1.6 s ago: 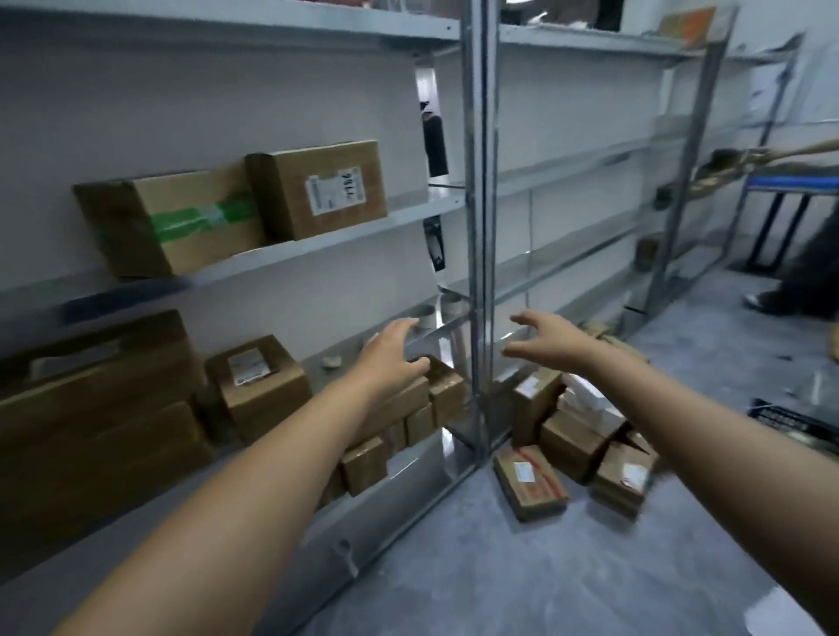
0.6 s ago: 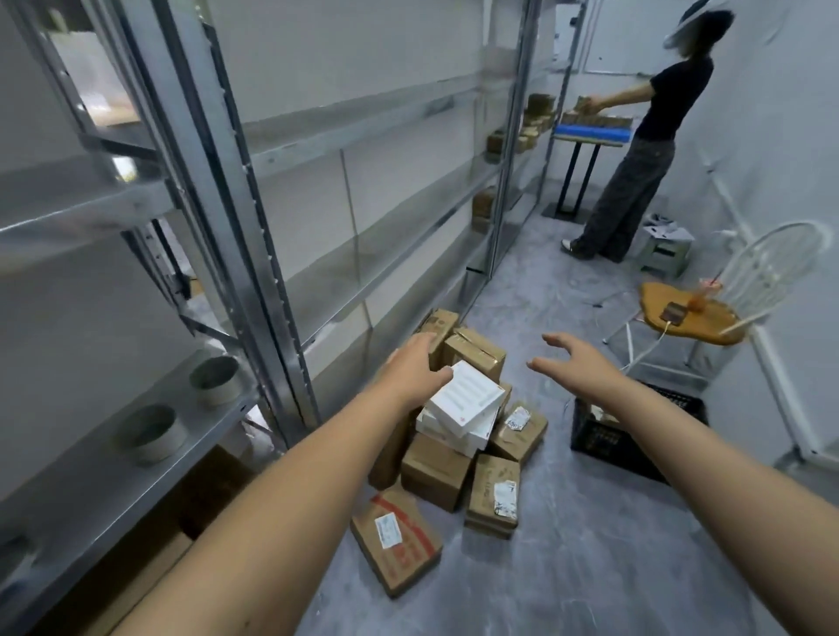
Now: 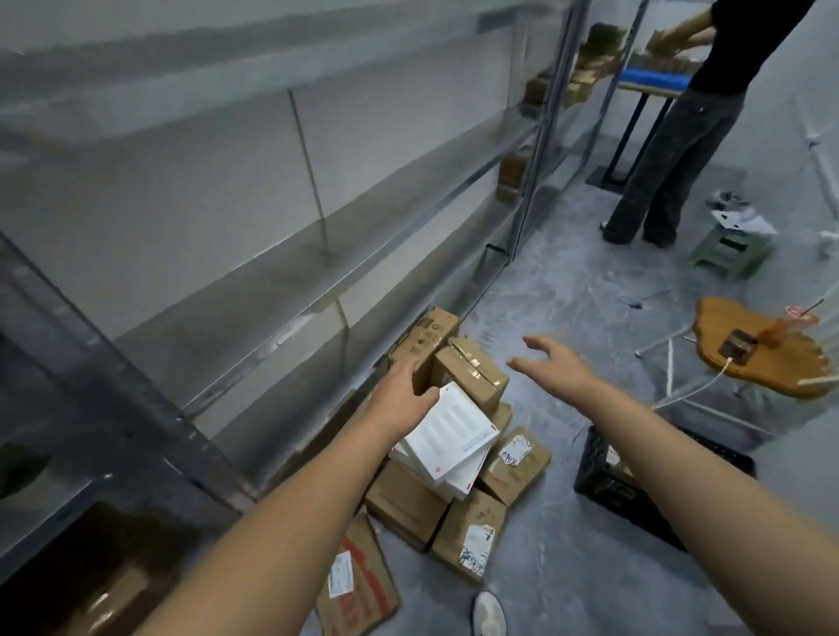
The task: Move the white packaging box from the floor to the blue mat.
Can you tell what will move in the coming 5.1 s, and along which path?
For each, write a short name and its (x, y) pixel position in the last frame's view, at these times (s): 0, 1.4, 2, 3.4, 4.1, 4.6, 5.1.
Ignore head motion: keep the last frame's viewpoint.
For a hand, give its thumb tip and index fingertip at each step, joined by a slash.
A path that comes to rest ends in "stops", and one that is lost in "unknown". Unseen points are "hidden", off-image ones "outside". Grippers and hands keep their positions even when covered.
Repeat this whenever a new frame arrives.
white Huawei router box: (446, 430) (443, 446) (438, 375) (218, 316) outside hidden hidden
left hand: (439, 388)/(423, 356) (423, 421)/(407, 431) (409, 356)/(396, 378) outside unknown
right hand: (506, 361)/(522, 337) (461, 432)/(483, 437) (452, 340)/(455, 334) (378, 209)/(321, 227) outside unknown

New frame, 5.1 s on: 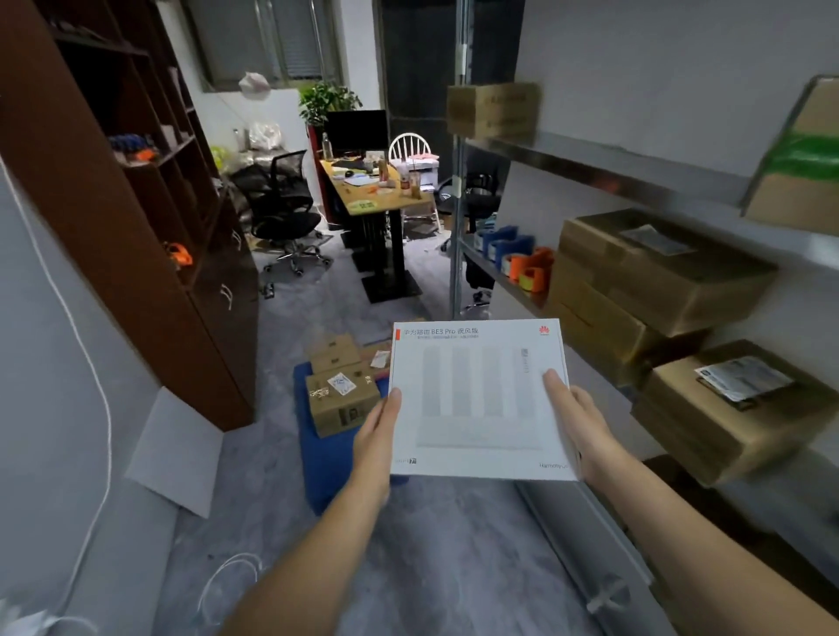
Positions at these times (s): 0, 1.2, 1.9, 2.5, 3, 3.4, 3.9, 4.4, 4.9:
white Huawei router box: (482, 399) (373, 237) (380, 233) (386, 293) (376, 332) (373, 339) (376, 344) (373, 317) (373, 317)
left hand: (398, 393)/(403, 396) (338, 250)/(338, 263) (349, 241)/(353, 257) (362, 306)/(364, 311) (356, 346)/(357, 351) (353, 352)/(350, 354) (356, 357)/(353, 354) (356, 299)/(354, 300) (356, 180)/(348, 175)
right hand: (545, 371)/(544, 385) (404, 223)/(406, 234) (406, 232)/(414, 236) (405, 292)/(406, 293) (393, 330)/(393, 327) (391, 338)/(391, 337) (391, 347)/(393, 348) (369, 310)/(368, 306) (369, 185)/(367, 175)

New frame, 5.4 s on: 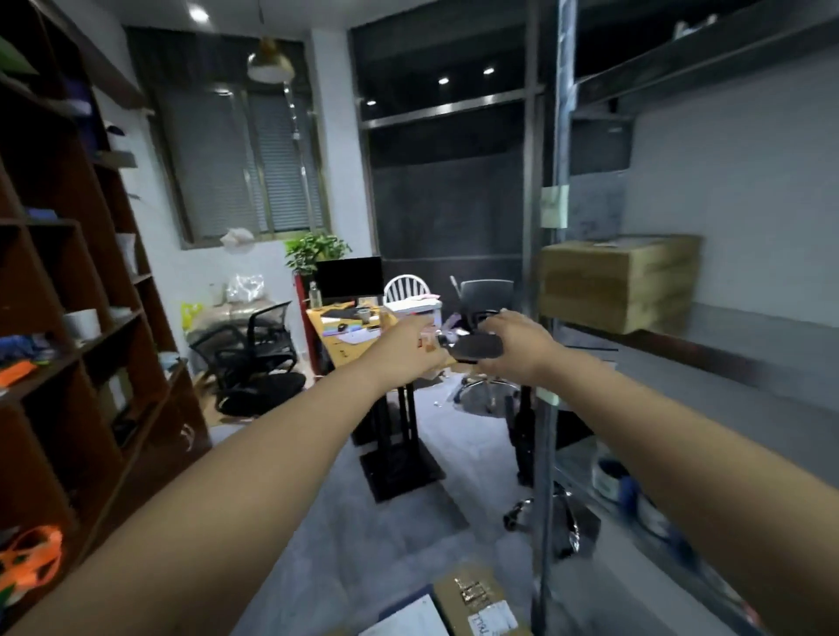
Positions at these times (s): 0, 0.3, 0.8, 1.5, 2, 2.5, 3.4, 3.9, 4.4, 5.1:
left hand: (447, 352)/(434, 322) (578, 395)/(561, 344) unknown
right hand: (476, 363)/(479, 337) (615, 409)/(632, 354) unknown

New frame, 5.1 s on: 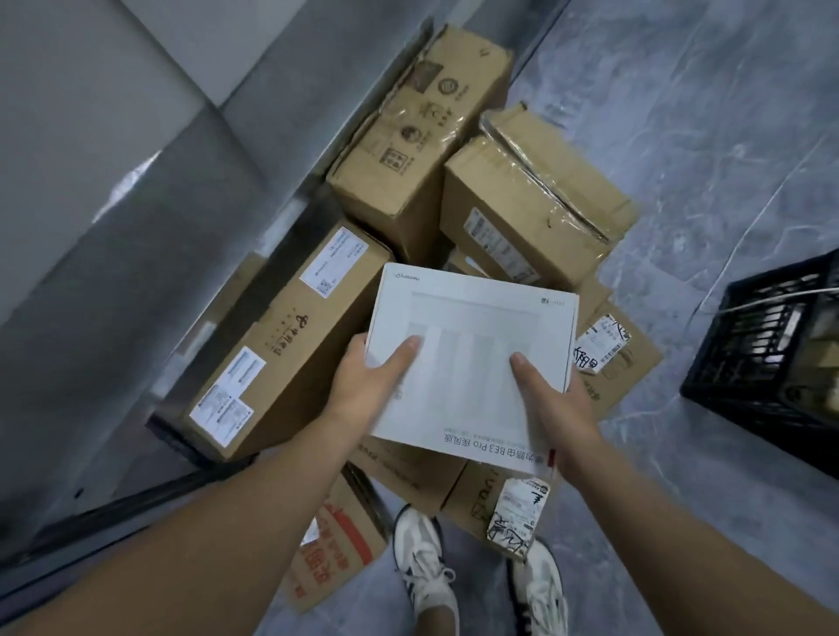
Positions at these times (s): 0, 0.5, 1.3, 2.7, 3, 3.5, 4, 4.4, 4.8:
white Huawei router box: (469, 367) (510, 398) hidden hidden hidden hidden hidden hidden outside
left hand: (419, 340)/(392, 338) (103, 528)/(165, 543) unknown
right hand: (515, 357)/(531, 350) (828, 371)/(732, 300) unknown

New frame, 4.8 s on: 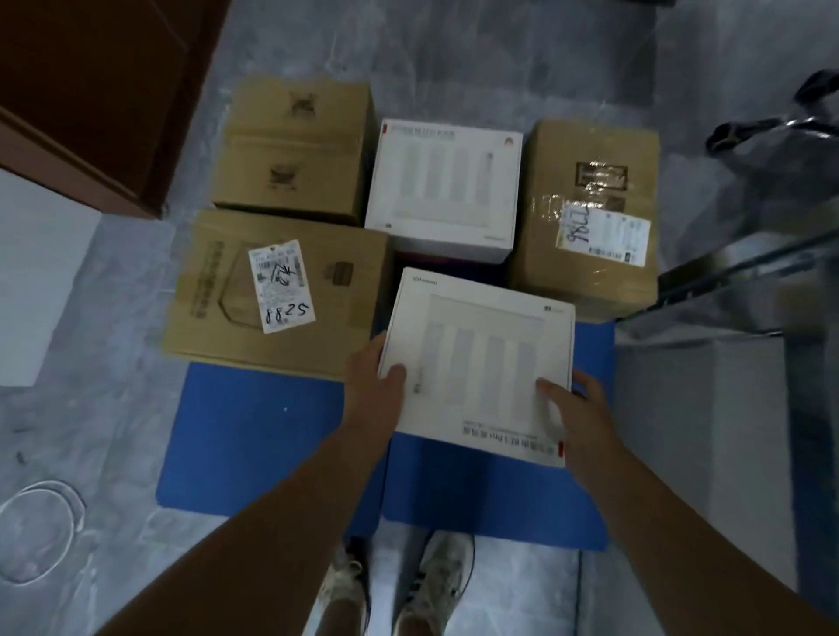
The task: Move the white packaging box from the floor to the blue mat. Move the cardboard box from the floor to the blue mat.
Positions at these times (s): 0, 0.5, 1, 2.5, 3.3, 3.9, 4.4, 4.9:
white Huawei router box: (477, 366) (447, 348) (425, 327) (410, 318) stops
left hand: (392, 369)/(405, 341) (389, 359)/(365, 330) (390, 355)/(369, 323) unknown
right hand: (539, 380)/(557, 370) (497, 373)/(506, 345) (482, 385)/(486, 321) unknown

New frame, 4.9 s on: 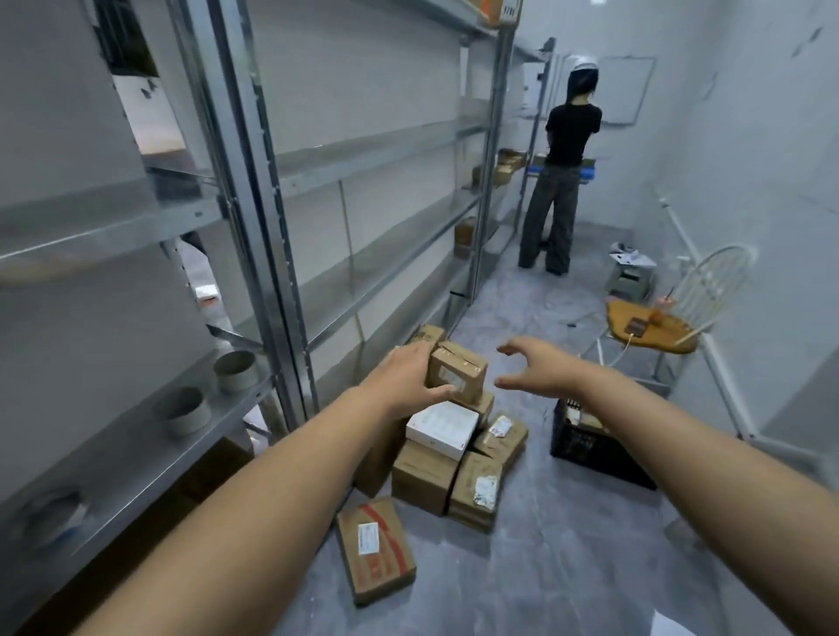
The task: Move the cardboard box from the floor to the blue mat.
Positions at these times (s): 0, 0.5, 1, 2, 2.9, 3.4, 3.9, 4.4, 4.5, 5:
white Huawei router box: (442, 428) (442, 428) (442, 428) (446, 423) (396, 354) outside hidden hidden hidden hidden
left hand: (456, 388)/(437, 350) (464, 328)/(451, 315) (472, 320)/(462, 314) (428, 417)/(419, 413) (373, 371)/(352, 380) outside unknown
right hand: (494, 382)/(499, 349) (493, 330)/(504, 314) (495, 320)/(502, 316) (455, 424)/(466, 431) (408, 341)/(406, 332) outside unknown

